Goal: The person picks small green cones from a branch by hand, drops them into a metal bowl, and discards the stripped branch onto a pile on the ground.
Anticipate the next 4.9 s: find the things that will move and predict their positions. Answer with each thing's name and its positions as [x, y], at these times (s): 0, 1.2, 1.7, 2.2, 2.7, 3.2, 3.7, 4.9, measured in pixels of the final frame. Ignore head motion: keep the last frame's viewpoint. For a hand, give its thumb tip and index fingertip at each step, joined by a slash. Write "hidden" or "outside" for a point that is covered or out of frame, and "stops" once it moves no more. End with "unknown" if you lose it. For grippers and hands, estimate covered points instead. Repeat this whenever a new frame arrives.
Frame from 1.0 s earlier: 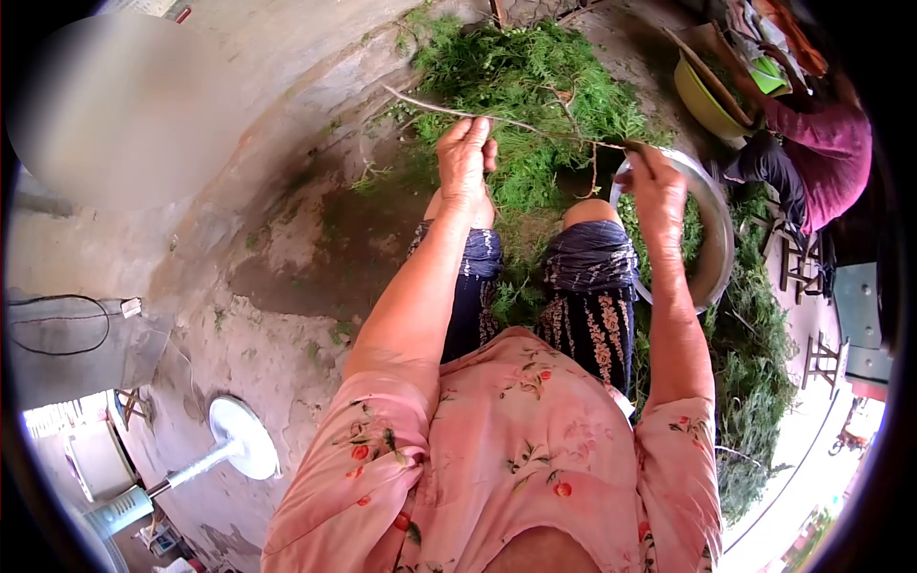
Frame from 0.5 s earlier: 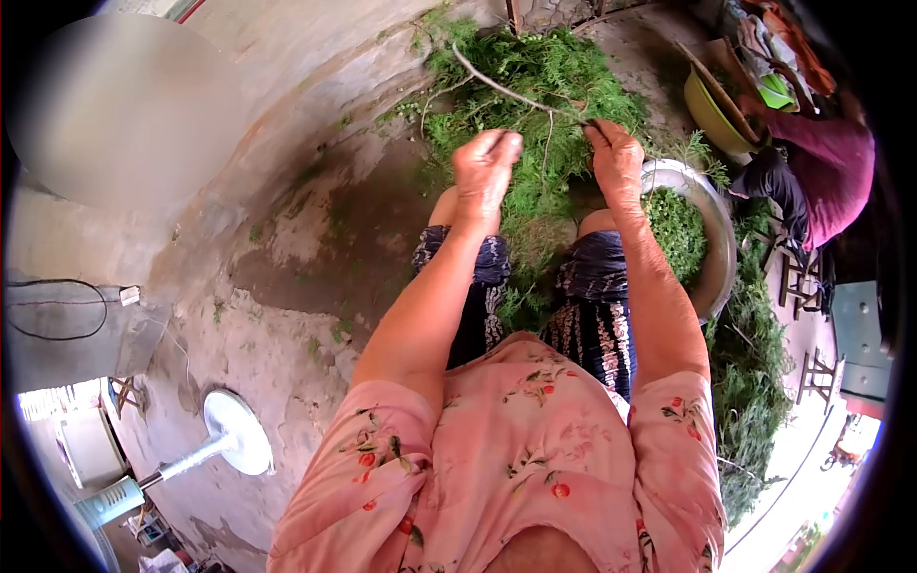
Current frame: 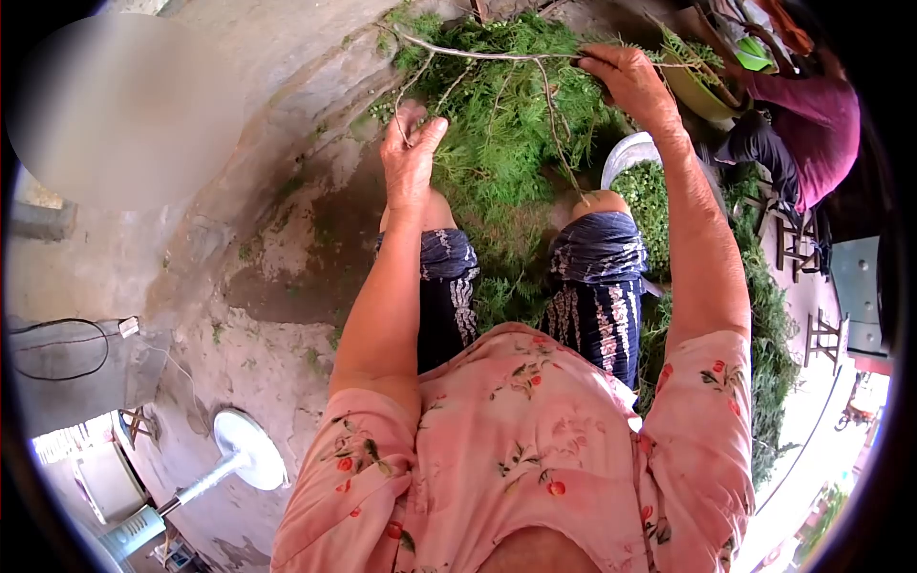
thin forked branch with green foliage and cones: [523, 59] [471, 134] [482, 127] [480, 140] [486, 139] [495, 134] [486, 141] [512, 134]
left hand: [436, 121]/[414, 108] [441, 121]/[446, 114] [453, 124]/[456, 118] [439, 117]/[453, 127] [430, 118]/[444, 133] [413, 121]/[431, 133] stops
right hand: [580, 62]/[581, 53] [512, 142]/[509, 125] [497, 145]/[506, 115] [461, 181]/[472, 180] [492, 239]/[500, 245] [528, 176]/[524, 185] [464, 199]/[467, 204] [713, 208]/[712, 210]

